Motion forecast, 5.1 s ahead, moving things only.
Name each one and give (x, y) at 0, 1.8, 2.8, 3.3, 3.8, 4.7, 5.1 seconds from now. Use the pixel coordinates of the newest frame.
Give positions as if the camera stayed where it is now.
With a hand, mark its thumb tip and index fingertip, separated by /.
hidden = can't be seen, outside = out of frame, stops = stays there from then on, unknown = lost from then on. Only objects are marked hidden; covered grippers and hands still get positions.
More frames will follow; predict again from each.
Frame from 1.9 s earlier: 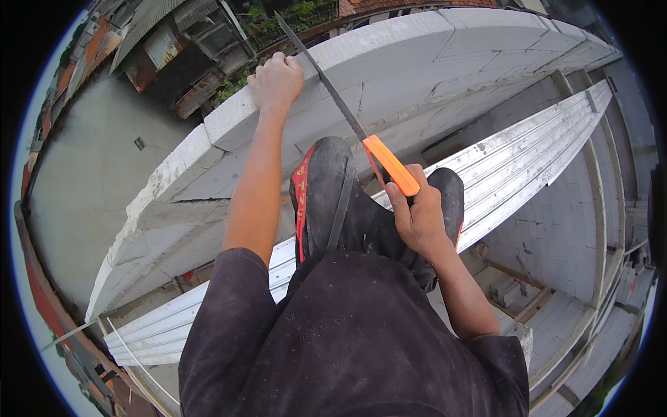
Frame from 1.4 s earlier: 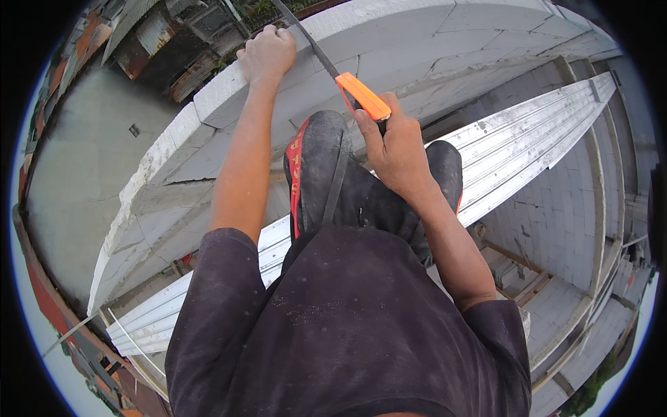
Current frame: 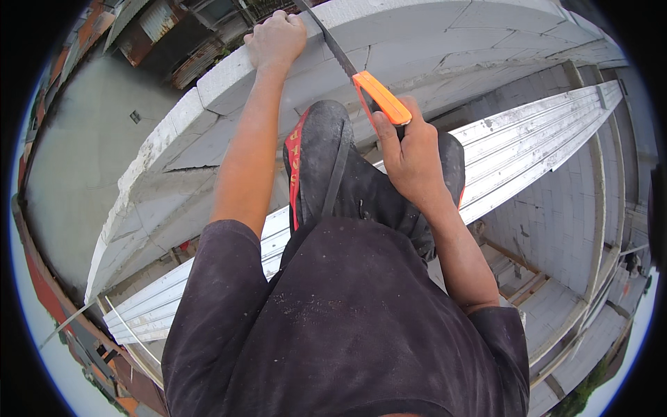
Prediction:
hand saw with orange handle: (359, 78) (397, 154) (380, 120) (370, 106) (394, 116) (363, 119) (381, 143)
right hand: (380, 128)/(391, 118) (405, 193)/(411, 179) (396, 165)/(401, 154) (390, 156)/(393, 145) (412, 194)/(419, 168) (376, 189)/(389, 151) (392, 200)/(403, 167)

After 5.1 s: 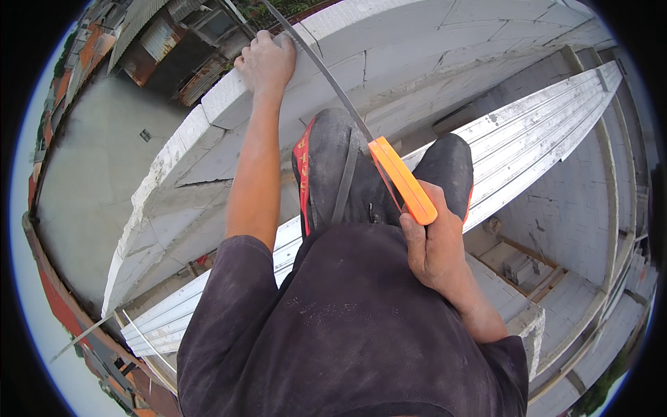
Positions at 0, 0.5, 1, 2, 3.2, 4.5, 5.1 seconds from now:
hand saw with orange handle: (375, 144) (361, 116) (338, 87) (317, 66) (384, 165) (366, 140) (366, 132)
right hand: (390, 199)/(400, 166) (385, 175)/(396, 148) (365, 150)/(377, 130) (334, 113)/(350, 100) (395, 210)/(402, 184) (378, 188)/(389, 165) (382, 185)/(392, 162)

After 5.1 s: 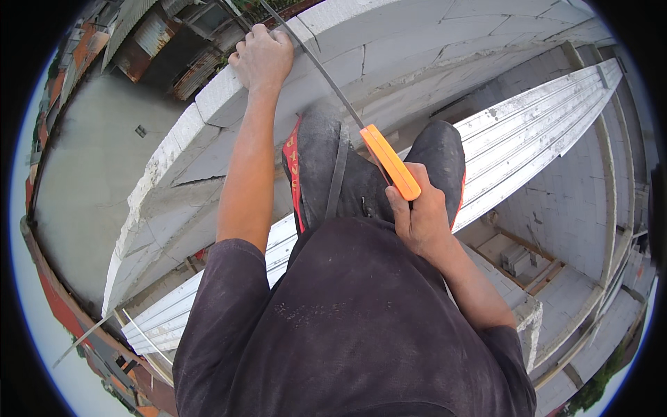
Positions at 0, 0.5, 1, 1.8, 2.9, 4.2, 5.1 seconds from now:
hand saw with orange handle: (367, 130) (357, 114) (344, 100) (376, 154) (342, 82) (365, 128) (374, 152)
right hand: (383, 185)/(393, 161) (376, 172)/(388, 152) (364, 157)/(376, 142) (385, 197)/(397, 181) (347, 141)/(364, 128) (378, 165)/(391, 154) (384, 196)/(392, 178)

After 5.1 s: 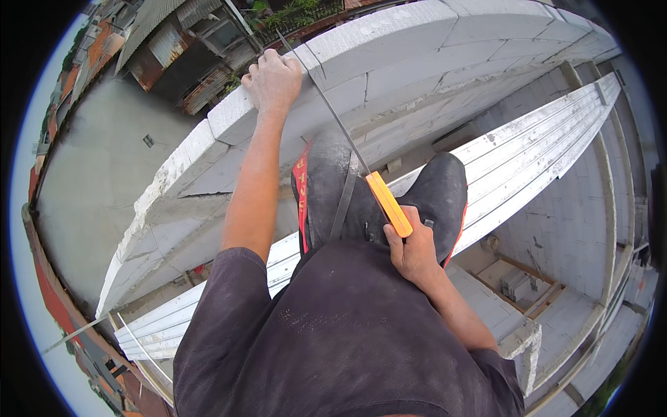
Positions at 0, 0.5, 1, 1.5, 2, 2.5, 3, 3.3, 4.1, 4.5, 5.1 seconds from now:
hand saw with orange handle: (372, 176) (362, 161) (380, 186) (387, 191) (365, 110) (370, 128) (361, 129) (373, 130) (350, 103) (353, 106) (364, 126)
left hand: (285, 60)/(274, 61) (283, 61)/(271, 61) (282, 61)/(270, 60) (287, 60)/(278, 58) (287, 53)/(283, 52) (311, 74)/(282, 49) (310, 80)/(282, 50) (310, 78)/(285, 49) (316, 78)/(291, 46) (317, 76)/(293, 44) (315, 79)/(286, 48)
right hand: (380, 217)/(389, 200) (370, 194)/(382, 184) (394, 239)/(402, 219) (409, 248)/(412, 227) (392, 162)/(396, 147) (394, 176)/(397, 161) (379, 170)/(393, 160) (376, 169)/(393, 164) (370, 141)/(381, 134) (366, 137)/(380, 132) (377, 172)/(386, 170)

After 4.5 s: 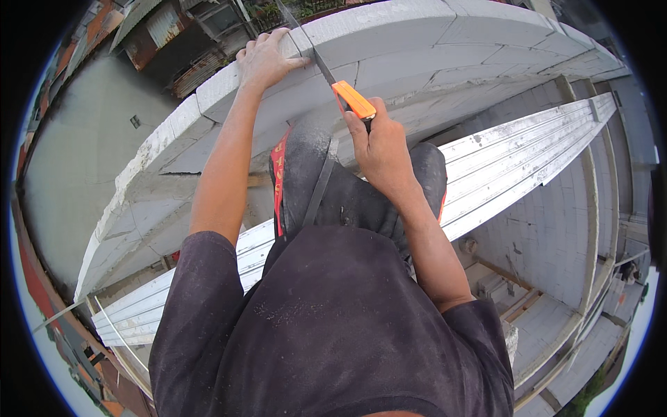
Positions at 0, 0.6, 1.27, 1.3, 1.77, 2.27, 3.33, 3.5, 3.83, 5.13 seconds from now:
hand saw with orange handle: (338, 87) (348, 108) (357, 91) (357, 92) (346, 91) (318, 77) (350, 131) (321, 64) (359, 131) (370, 166)
left hand: (305, 59)/(283, 27) (303, 63)/(277, 31) (301, 64)/(278, 30) (300, 63)/(277, 30) (297, 66)/(271, 33) (299, 66)/(272, 36) (298, 68)/(272, 37) (301, 66)/(276, 36) (300, 68)/(274, 38) (297, 69)/(270, 39)
right hand: (348, 117)/(363, 114) (359, 154)/(367, 153) (379, 138)/(388, 121) (379, 139)/(388, 122) (367, 153)/(382, 127) (329, 117)/(345, 108) (363, 170)/(374, 156) (338, 107)/(354, 103) (370, 166)/(381, 152) (373, 206)/(384, 191)

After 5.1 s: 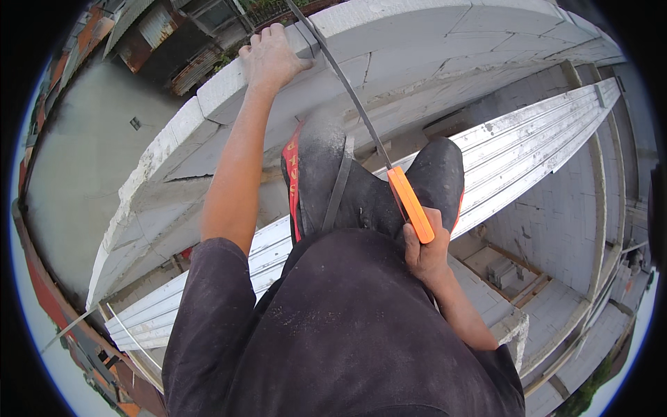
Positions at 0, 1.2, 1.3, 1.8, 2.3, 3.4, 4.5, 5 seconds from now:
hand saw with orange handle: (394, 171) (366, 126) (398, 179) (393, 168) (383, 136) (347, 71) (381, 133) (359, 96)
right hand: (398, 213)/(408, 197) (385, 180)/(395, 164) (405, 217)/(412, 198) (410, 203)/(412, 194) (403, 169)/(401, 164) (359, 112)/(371, 107) (396, 187)/(403, 171) (378, 143)/(387, 134)

